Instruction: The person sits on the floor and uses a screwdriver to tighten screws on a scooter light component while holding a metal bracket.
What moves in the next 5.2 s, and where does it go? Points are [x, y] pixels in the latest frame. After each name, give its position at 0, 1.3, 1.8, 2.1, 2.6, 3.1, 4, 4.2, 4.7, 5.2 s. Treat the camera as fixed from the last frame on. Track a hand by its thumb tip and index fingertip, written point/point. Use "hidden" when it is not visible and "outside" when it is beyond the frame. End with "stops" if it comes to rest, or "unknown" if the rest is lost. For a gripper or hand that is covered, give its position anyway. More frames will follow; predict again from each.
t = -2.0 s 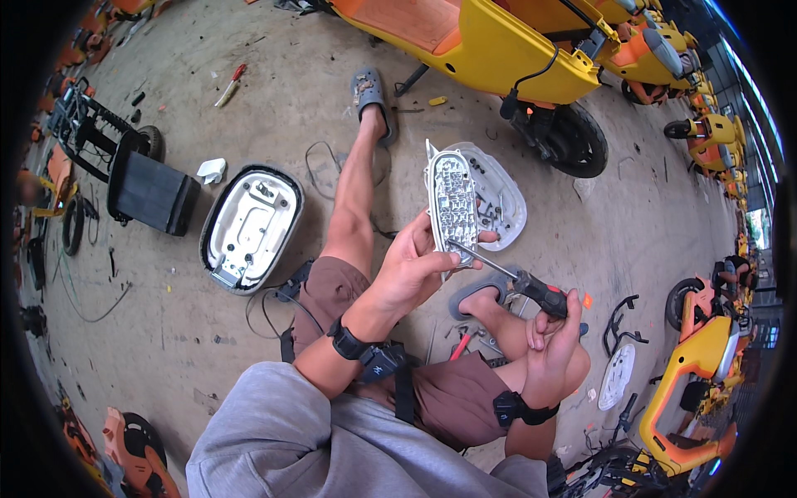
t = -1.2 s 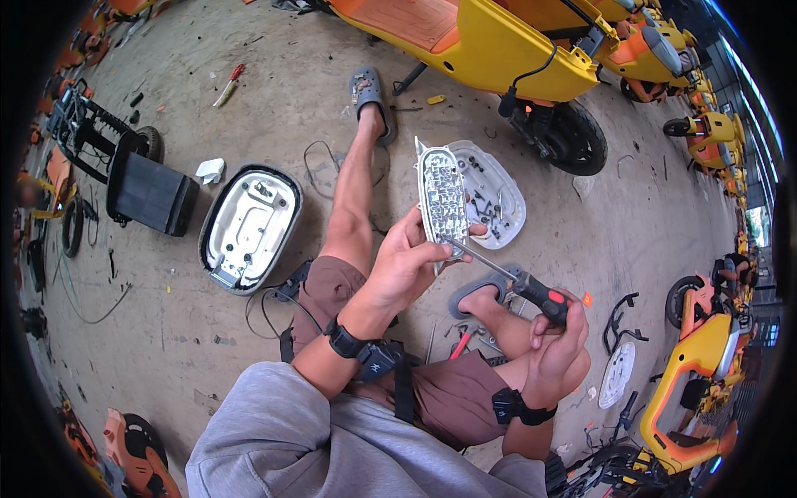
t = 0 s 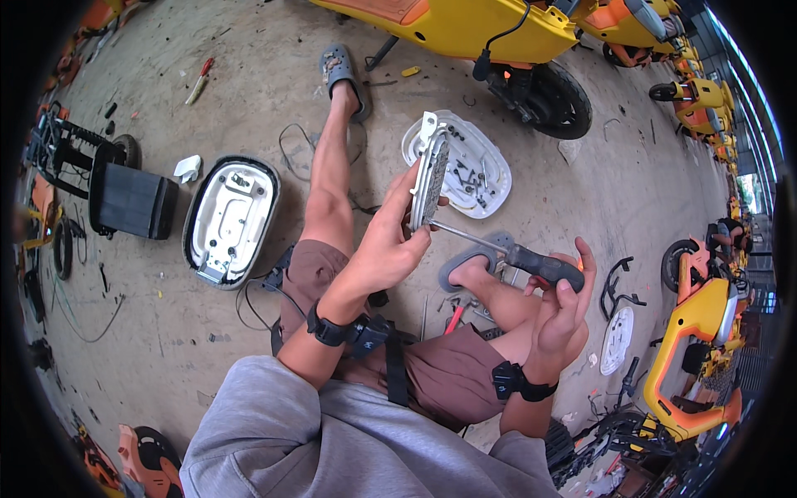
oval chrome scooter light with bracket: [428, 177] [419, 173] [418, 173] [422, 173] [418, 174] stops
black and red screwdriver: [511, 254] [497, 252] [498, 251] [501, 249] [497, 250] [495, 250] [491, 248] stops
left hand: [421, 233]/[424, 159] [409, 226]/[413, 155] [410, 224]/[413, 154] [413, 224]/[412, 158] [411, 225]/[413, 157] stops
right hand: [578, 271]/[576, 240] [550, 272]/[558, 241] [549, 272]/[564, 239] [552, 270]/[561, 241] [555, 272]/[562, 244] [554, 273]/[558, 247] [546, 272]/[551, 245] [544, 269]/[544, 246] [538, 272]/[550, 243] [538, 274]/[547, 244]

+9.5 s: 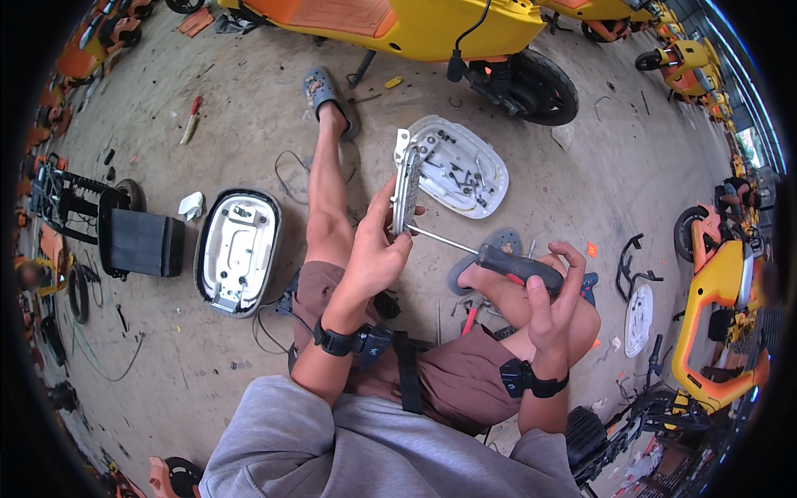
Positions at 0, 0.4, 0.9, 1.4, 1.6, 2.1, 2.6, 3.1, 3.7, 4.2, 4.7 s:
oval chrome scooter light with bracket: [406, 186] [409, 187] [404, 185] [409, 185] [412, 185] [413, 184] [408, 184] [410, 183] [424, 194] stops
black and red screwdriver: [483, 255] [484, 256] [481, 255] [482, 254] [483, 257] [487, 252] [481, 256] [502, 258] [533, 241] [533, 242] [575, 232]
left hand: [403, 237]/[400, 175] [406, 238]/[404, 176] [403, 235]/[397, 175] [404, 237]/[401, 177] [406, 236]/[401, 176] [407, 234]/[403, 174] [403, 234]/[401, 174] [411, 231]/[401, 169] [424, 247]/[419, 173] stops
right hand: [536, 276]/[552, 242] [538, 274]/[552, 237] [530, 276]/[547, 237] [532, 273]/[542, 238] [532, 273]/[540, 243] [540, 260]/[535, 246] [530, 272]/[528, 258] [567, 255]/[547, 258] [599, 259]/[573, 249] [598, 261]/[573, 251] [614, 274]/[588, 248]

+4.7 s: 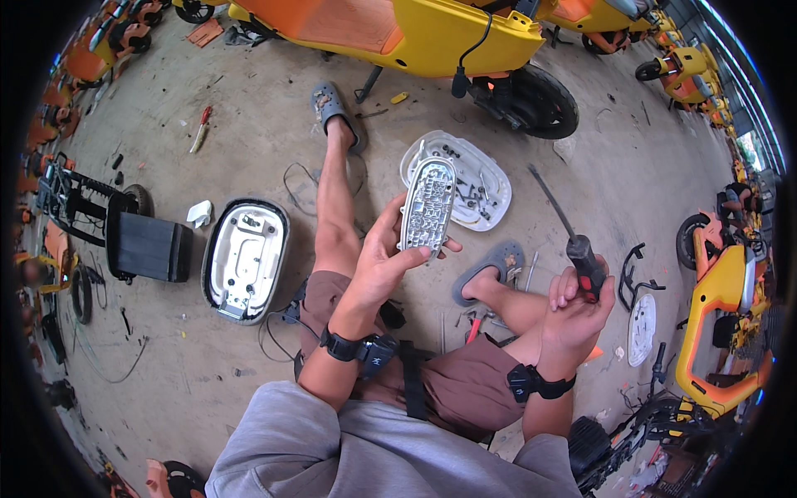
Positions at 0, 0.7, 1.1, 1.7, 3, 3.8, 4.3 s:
oval chrome scooter light with bracket: [428, 207] [427, 225] [463, 218] [473, 178] [481, 136] [437, 130] [431, 147]
black and red screwdriver: [574, 239] [547, 212] [537, 237] [525, 224] [459, 114] [415, 99] [417, 119]
left hand: [430, 249]/[422, 189] [420, 242]/[427, 201] [435, 198]/[475, 193] [477, 137]/[479, 162] [476, 131]/[486, 129] [437, 134]/[438, 129] [429, 150]/[430, 143]
right hand: [613, 278]/[588, 254] [587, 247]/[568, 244] [589, 239]/[572, 235] [540, 154]/[523, 166] [522, 130]/[489, 127] [433, 483]/outside [471, 492]/outside

